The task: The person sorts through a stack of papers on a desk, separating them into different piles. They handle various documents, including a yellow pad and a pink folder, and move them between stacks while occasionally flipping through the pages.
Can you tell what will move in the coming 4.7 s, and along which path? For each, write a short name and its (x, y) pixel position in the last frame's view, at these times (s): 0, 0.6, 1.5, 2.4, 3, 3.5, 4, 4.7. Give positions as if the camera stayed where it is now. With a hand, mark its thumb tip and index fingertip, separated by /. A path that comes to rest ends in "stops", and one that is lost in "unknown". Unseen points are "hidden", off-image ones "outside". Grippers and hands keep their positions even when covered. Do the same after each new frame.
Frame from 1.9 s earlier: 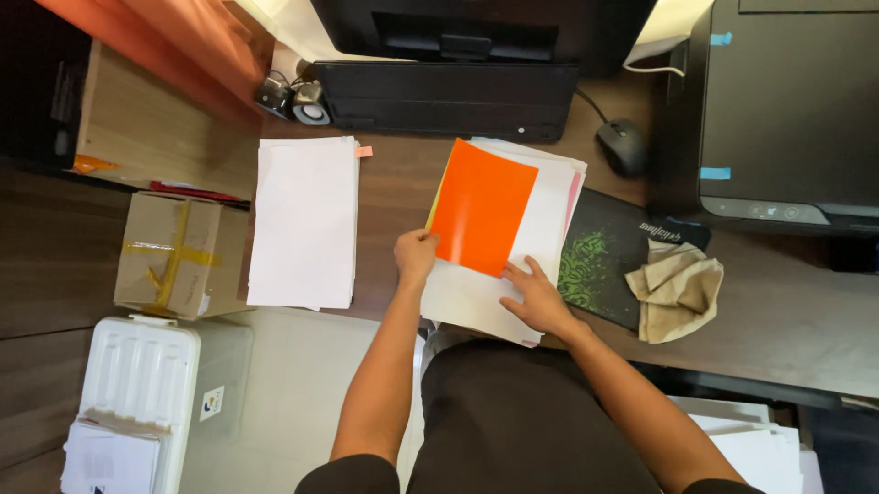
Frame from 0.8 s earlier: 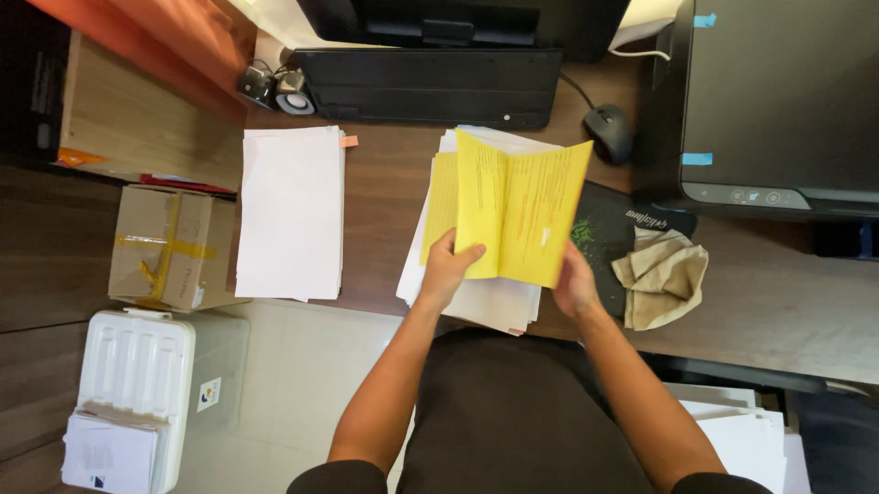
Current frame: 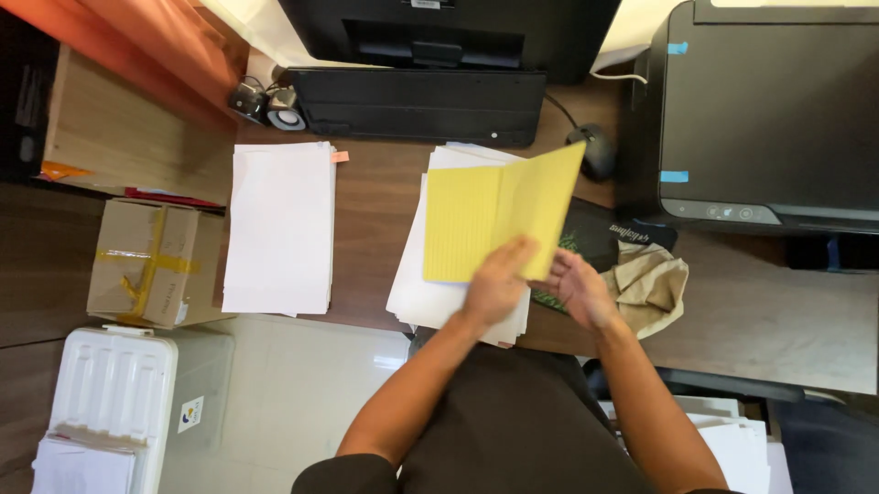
yellow pad with orange cover: (500, 220) (493, 218) (524, 248) (534, 275) (532, 282) (388, 260) (279, 238) (269, 224)
left hand: (523, 274)/(533, 241) (423, 224)/(430, 203) (486, 369)/(517, 311) (419, 225)/(408, 229) (473, 352)/(502, 295) (338, 282)/(344, 274) (256, 242)/(251, 229) (268, 235)/(240, 213)
right hand: (577, 256)/(541, 247) (566, 247)/(563, 230) (600, 236)/(598, 237) (608, 237)/(590, 218) (564, 257)/(552, 230) (447, 289)/(439, 268) (329, 239)/(332, 224) (313, 225)/(296, 198)

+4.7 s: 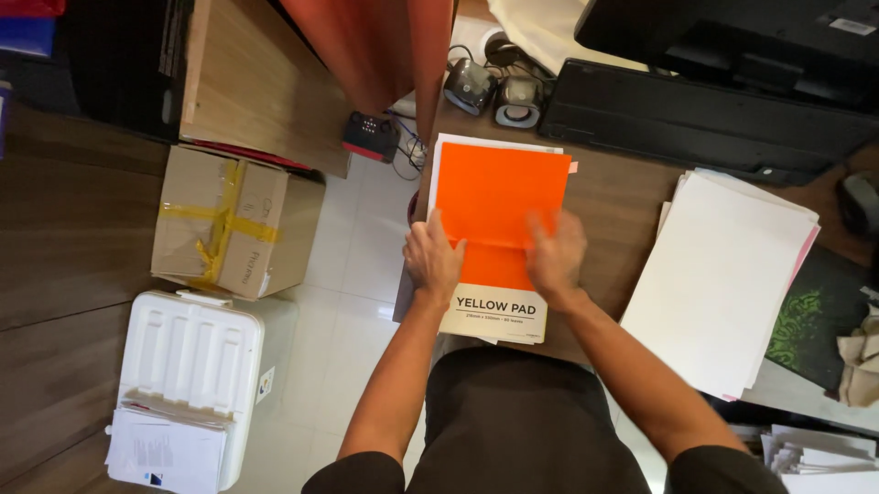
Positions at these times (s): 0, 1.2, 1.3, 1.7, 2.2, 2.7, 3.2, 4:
bunch of white sheets with blank backs: (717, 283) (717, 283) (717, 283) (717, 283) (717, 283) (717, 283) (702, 272) (723, 316)
left hand: (466, 243)/(434, 212) (481, 262)/(476, 233) (476, 254)/(467, 230) (446, 230)/(422, 206) (449, 229)/(433, 206) (583, 273)/(577, 270) (624, 320)/(616, 307) (697, 291)/(681, 281)
right hand: (533, 245)/(530, 213) (491, 272)/(500, 237) (499, 271)/(505, 237) (518, 251)/(539, 224) (516, 260)/(537, 231) (738, 311)/(745, 298) (795, 333)/(792, 322) (832, 334)/(823, 320)

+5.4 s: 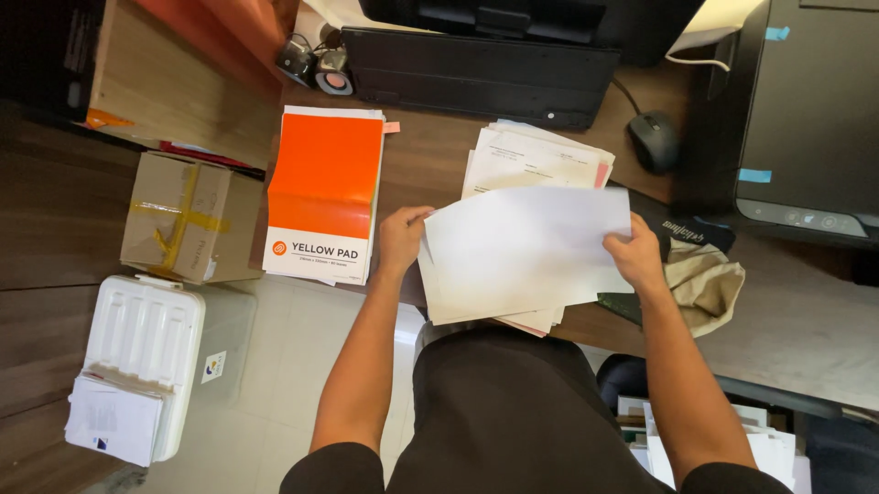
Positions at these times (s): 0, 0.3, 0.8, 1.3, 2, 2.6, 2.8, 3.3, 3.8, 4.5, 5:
bunch of white sheets with blank backs: (525, 250) (529, 249) (519, 272) (524, 290) (537, 286) (532, 271) (527, 276) (526, 255) (521, 291) (528, 233) (547, 252)
left hand: (423, 215)/(429, 207) (433, 233)/(444, 229) (436, 263)/(447, 258) (419, 229)/(414, 227) (428, 227)/(426, 225) (464, 254)/(463, 238) (471, 276)/(475, 259) (434, 233)/(437, 225) (415, 229)/(417, 221) (436, 233)/(439, 219) (449, 245)/(437, 215)
right hand: (610, 234)/(611, 214) (610, 243)/(604, 214) (602, 270)/(603, 261) (620, 302)/(617, 285) (652, 279)/(636, 276) (627, 247)/(620, 231) (609, 240)/(605, 231) (628, 246)/(637, 226) (618, 266)/(616, 265) (618, 220)/(625, 208) (632, 254)/(643, 232)

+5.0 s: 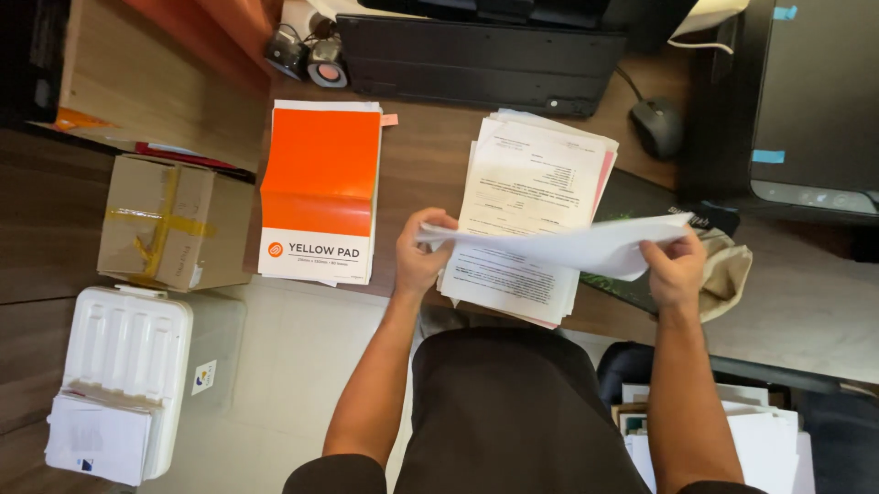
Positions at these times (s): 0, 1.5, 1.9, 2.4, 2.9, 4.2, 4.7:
bunch of white sheets with blank backs: (552, 247) (574, 201) (585, 219) (574, 202) (581, 199) (334, 194) (328, 186)
left hand: (457, 244)/(444, 214) (500, 212)/(495, 192) (501, 215)/(498, 195) (495, 211)/(494, 193) (499, 212)/(503, 193) (289, 204)/(271, 188) (289, 194)/(270, 181)
right hand: (640, 245)/(650, 223) (617, 229)/(617, 208) (625, 230)/(625, 212) (607, 230)/(605, 218) (620, 235)/(613, 226) (373, 206)/(394, 188) (363, 192)/(384, 186)

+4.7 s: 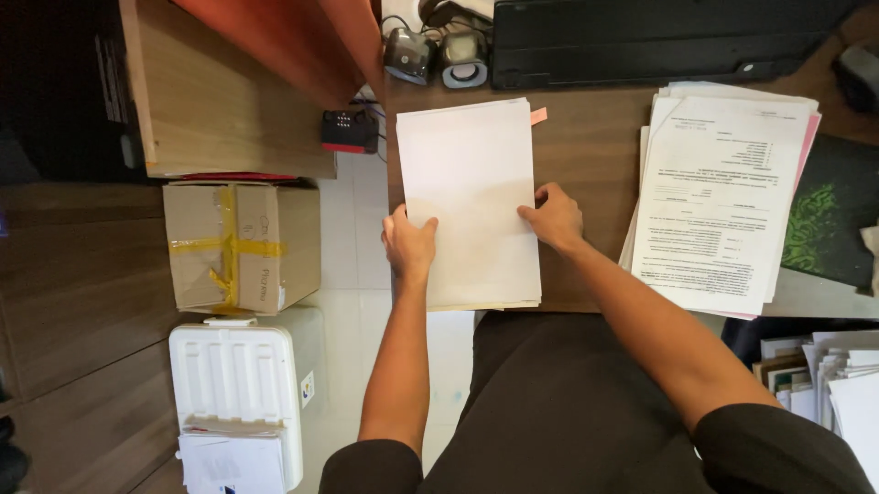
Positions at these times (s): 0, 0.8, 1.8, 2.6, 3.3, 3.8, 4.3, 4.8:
stapled printed document: (717, 203) (717, 203) (722, 203) (800, 297) (795, 303) outside outside outside
left hand: (435, 221)/(406, 207) (441, 221)/(404, 204) (635, 248)/(627, 240) outside (774, 283)/(782, 253) (716, 270)/(710, 248) (657, 281)/(642, 270) (684, 286)/(674, 268)
right hand: (521, 208)/(539, 197) (576, 228)/(586, 204) (841, 284)/(840, 270) outside (849, 287)/(842, 282) outside outside outside

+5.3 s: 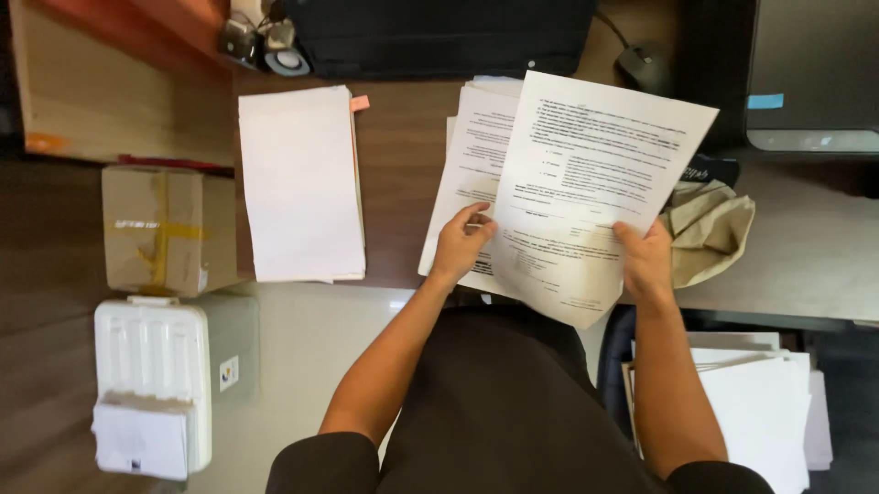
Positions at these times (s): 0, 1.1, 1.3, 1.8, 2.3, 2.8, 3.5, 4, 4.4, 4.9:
stapled printed document: (588, 195) (298, 194) stops
printed document with bold letterhead: (474, 172) (466, 195) (470, 200) (462, 129) (505, 196) (517, 194) (517, 211) (517, 211) (529, 197) (512, 223)
left hand: (492, 229)/(491, 210) (265, 201)/(249, 184) (356, 213)/(354, 186) (408, 160)/(412, 146) (444, 191)/(450, 193) (467, 245)/(474, 244) (466, 233)/(485, 238) (473, 232)/(492, 237) (489, 240)/(491, 232) (458, 244)/(476, 254)
right hand: (616, 223)/(618, 205) (433, 275)/(425, 222) (452, 262)/(446, 244) (609, 255)/(654, 225) (560, 247)/(556, 245) (563, 256)/(577, 230) (508, 298)/(506, 264) (503, 298)/(502, 265) (538, 267)/(533, 258) (487, 272)/(499, 278)

